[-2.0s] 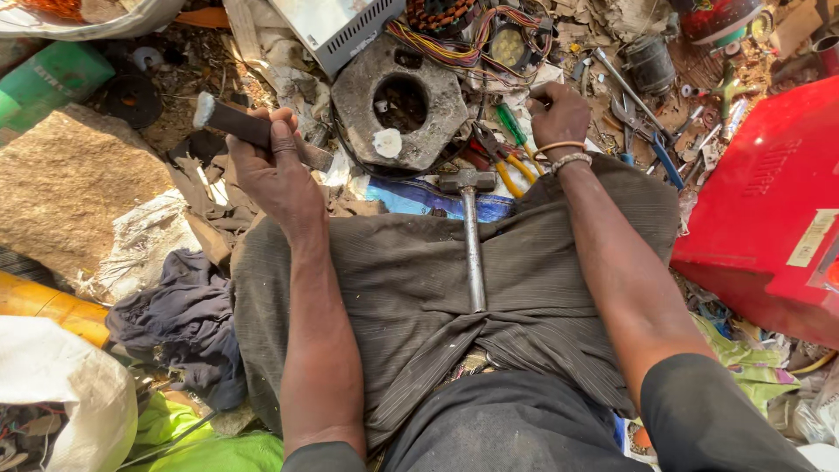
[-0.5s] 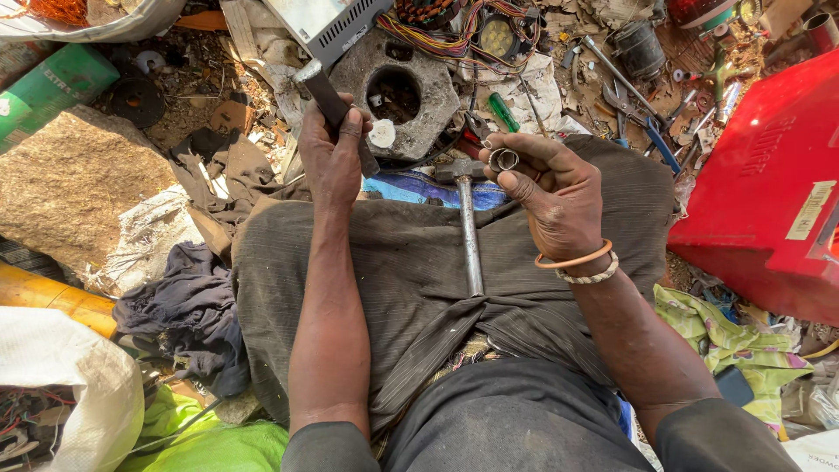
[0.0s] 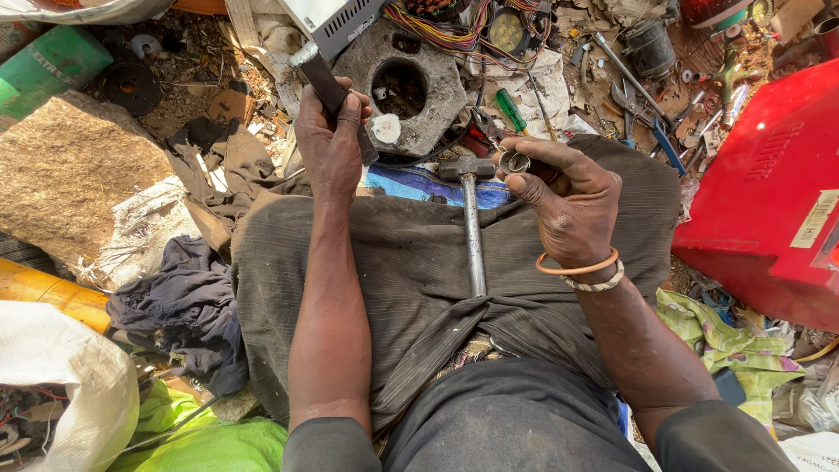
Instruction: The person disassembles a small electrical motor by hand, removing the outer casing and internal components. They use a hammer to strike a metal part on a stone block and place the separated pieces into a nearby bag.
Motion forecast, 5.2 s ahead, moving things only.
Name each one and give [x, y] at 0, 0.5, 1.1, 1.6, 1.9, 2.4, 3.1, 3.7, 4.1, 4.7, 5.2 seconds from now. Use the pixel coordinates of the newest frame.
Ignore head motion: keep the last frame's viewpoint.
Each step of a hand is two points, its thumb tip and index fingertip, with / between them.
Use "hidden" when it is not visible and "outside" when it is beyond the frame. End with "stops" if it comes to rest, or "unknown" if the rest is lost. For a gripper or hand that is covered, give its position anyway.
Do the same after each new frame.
steel-handled hammer: [471, 216] [471, 216] [471, 216] [471, 216] [467, 219] [480, 216] [728, 145] [627, 84] [544, 88] [477, 219] [469, 217]
flat steel chisel: [333, 100] [328, 96] [324, 97] [337, 106] [339, 112] [353, 124] [350, 146] [355, 144] [345, 151] [230, 130] [223, 135]
small metal rings: [513, 161] [518, 164] [535, 104] hidden hidden hidden hidden hidden hidden hidden hidden
left hand: [354, 97]/[348, 85] [345, 95]/[340, 82] [343, 93]/[338, 82] [370, 111]/[360, 94] [372, 113]/[361, 96] [383, 117]/[367, 115] [383, 126]/[369, 112] [383, 128]/[374, 118] [378, 132]/[367, 120] [274, 122]/[231, 118] [269, 115]/[232, 105]
right hand: [513, 183]/[523, 146] [519, 185]/[525, 146] [528, 114]/[535, 95] [461, 214]/[481, 191] [456, 216]/[481, 179] [470, 204]/[471, 188] [627, 151]/[634, 115] [516, 125]/[515, 88] [513, 171]/[527, 150] [439, 188]/[451, 159] [383, 152]/[368, 124]

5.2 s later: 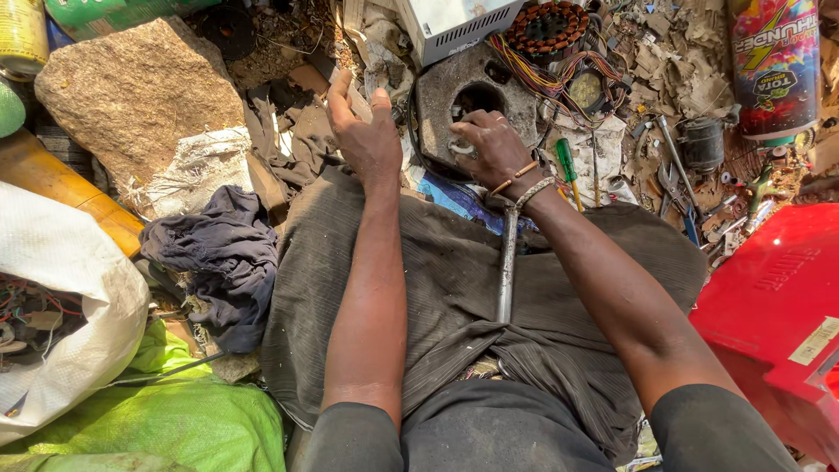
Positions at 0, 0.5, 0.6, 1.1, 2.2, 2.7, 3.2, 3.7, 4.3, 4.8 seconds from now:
flat steel chisel: [357, 102] [357, 85] stops
small metal motor: [461, 140] [471, 140] [469, 135] [472, 134] hidden hidden hidden [492, 112] [481, 121] [423, 85]
left hand: [379, 92]/[346, 71] [386, 91]/[357, 69] [387, 90]/[357, 68] [391, 91]/[361, 67] [426, 90]/[413, 72] [423, 86]/[413, 69] [424, 90]/[411, 73] [481, 142]/[481, 93] [487, 142]/[479, 108] [439, 101]/[415, 76]
right hand: [459, 159]/[454, 128] [474, 147]/[471, 128] [473, 142]/[469, 129] [475, 150]/[479, 122] [482, 115]/[478, 104] [478, 115]/[484, 118] [473, 118]/[483, 119] [493, 132]/[501, 111] [539, 138]/[524, 140] [496, 131]/[499, 124]

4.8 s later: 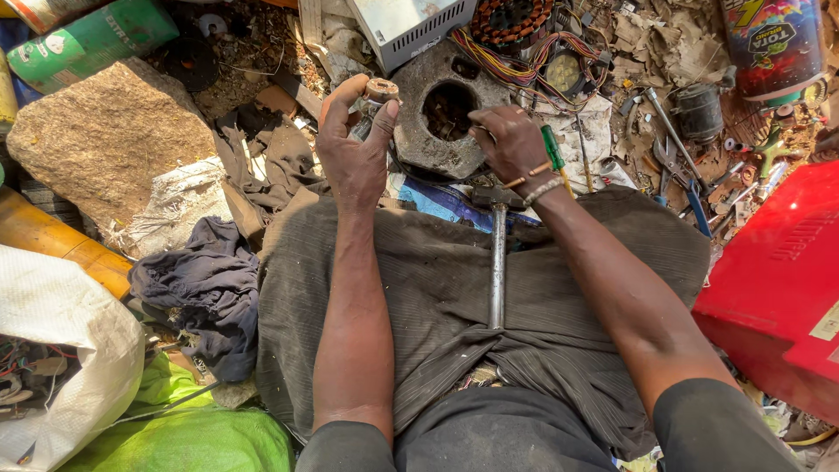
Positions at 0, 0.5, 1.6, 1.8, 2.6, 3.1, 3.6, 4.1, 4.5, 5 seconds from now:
steel-handled hammer: [498, 246] [498, 246] [498, 246] [498, 246] [498, 246] [498, 246] [498, 246] [498, 246] [498, 233] [520, 222]
small metal motor: [379, 96] [371, 82] [386, 85] [398, 94] [461, 136] [444, 139] [434, 134] [433, 140] [460, 141] [458, 146]
small motor end cap: hidden hidden [494, 170] [544, 150] [512, 142] [513, 150] hidden hidden hidden hidden
left hand: [398, 109]/[372, 86] [388, 85]/[360, 66] [409, 98]/[381, 71] [414, 112]/[388, 83] [467, 151]/[453, 119] [457, 152]/[444, 122] [444, 139]/[422, 113] [450, 150]/[429, 118] [470, 160]/[464, 128] [464, 161]/[459, 125]
right hand: [471, 128]/[474, 120] [450, 112]/[447, 112] [498, 179]/[503, 157] [535, 167]/[555, 141] [516, 156]/[524, 142] [514, 162]/[520, 153] [223, 303]/[177, 289] [223, 319]/[193, 292] [489, 230]/[514, 215] [510, 214]/[528, 182]

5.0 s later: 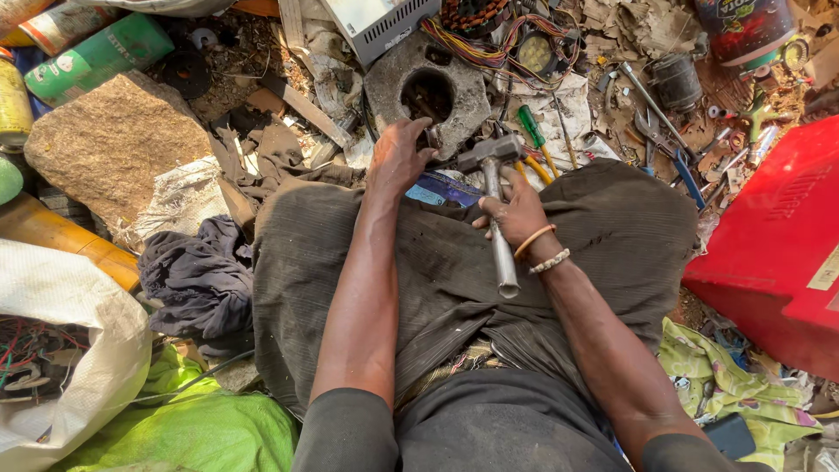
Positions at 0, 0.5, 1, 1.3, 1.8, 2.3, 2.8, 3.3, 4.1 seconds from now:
steel-handled hammer: [494, 203] [465, 167] [469, 161] [463, 162] [472, 160] [496, 218] [490, 212] stops
small metal motor: [429, 138] [427, 138] [428, 142] [433, 143] [433, 136] [429, 138] [423, 135] [431, 128] [392, 121]
left hand: [436, 151]/[428, 117] [438, 158]/[429, 124] [440, 159]/[429, 126] [440, 159]/[430, 126] [439, 158]/[429, 125] [440, 151]/[427, 122] [441, 152]/[424, 123] [441, 139]/[420, 111] [407, 122]/[382, 106]
right hand: [484, 197]/[501, 166] [464, 193]/[480, 149] [466, 185]/[483, 140] [465, 183]/[481, 136] [471, 185]/[489, 138] [483, 213]/[482, 203] [479, 214]/[486, 202] [477, 217]/[485, 201] [473, 208]/[495, 177]

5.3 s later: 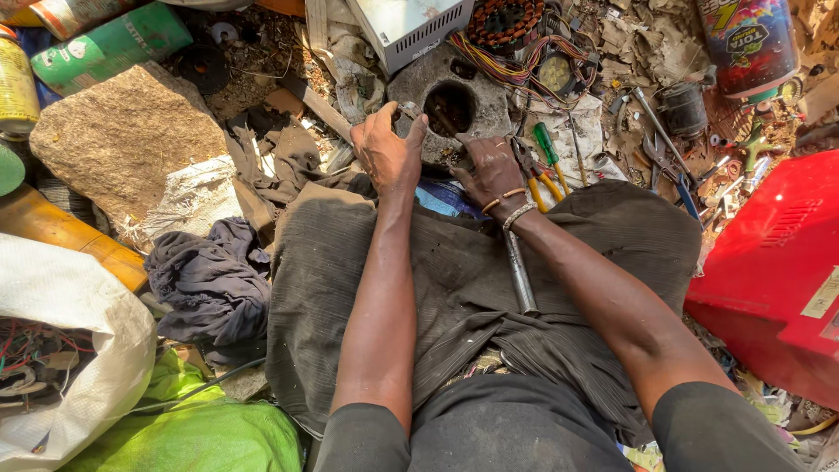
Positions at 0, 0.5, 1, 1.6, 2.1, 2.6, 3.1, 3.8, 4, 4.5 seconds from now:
small metal motor: [408, 113] [405, 113] [404, 113] [394, 100] [394, 103] [432, 128] [443, 127] [475, 140] [490, 133] [494, 152]
small dark motor rotor: [458, 157] [455, 152] [452, 134] [434, 166] hidden hidden hidden hidden hidden hidden
left hand: [434, 114]/[393, 107] [433, 115]/[394, 106] [431, 118]/[395, 106] [418, 107]/[388, 93] [418, 112]/[389, 98] [454, 139]/[428, 122] [463, 141]/[439, 112] [479, 152]/[467, 122] [489, 154]/[478, 120] [306, 219]/[252, 191]
right hand: [455, 175]/[461, 136] [449, 169]/[458, 119] [443, 159]/[452, 104] [457, 176]/[422, 165] [410, 98]/[394, 66] [213, 292]/[160, 265] [206, 342]/[160, 340] [634, 132]/[551, 122] [631, 140]/[562, 130] [602, 147]/[527, 137]

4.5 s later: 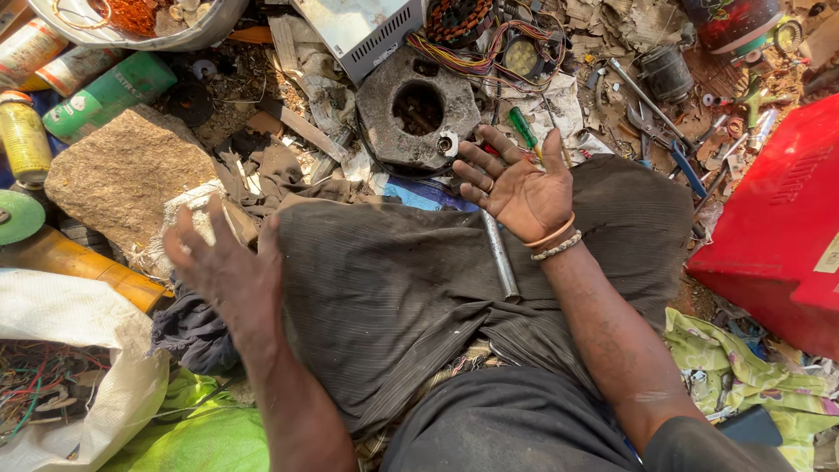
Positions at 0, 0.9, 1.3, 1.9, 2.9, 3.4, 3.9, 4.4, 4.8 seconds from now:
steel-handled hammer: [492, 231] [492, 231] [492, 231] [488, 222] [487, 277] [492, 230] [503, 199] [490, 237] [494, 225]
dark navy rag: [194, 328] [142, 223] [237, 236] [327, 124] [408, 152] [320, 135] [307, 129] [307, 140] [307, 140]
left hand: [287, 231]/[234, 209] [113, 242]/[72, 236] [246, 245]/[210, 234] [311, 114]/[298, 103] [422, 147]/[408, 126] [313, 117]/[297, 112] [293, 114]/[283, 109] [378, 134]/[358, 103] [451, 163]/[441, 126]
right hand: [557, 130]/[480, 129] [256, 301]/[237, 300] [416, 186]/[378, 189] [470, 232]/[490, 207] [469, 177]/[444, 165] [480, 236]/[505, 203] [484, 214]/[499, 188] [478, 223]/[478, 223] [482, 215]/[482, 218]

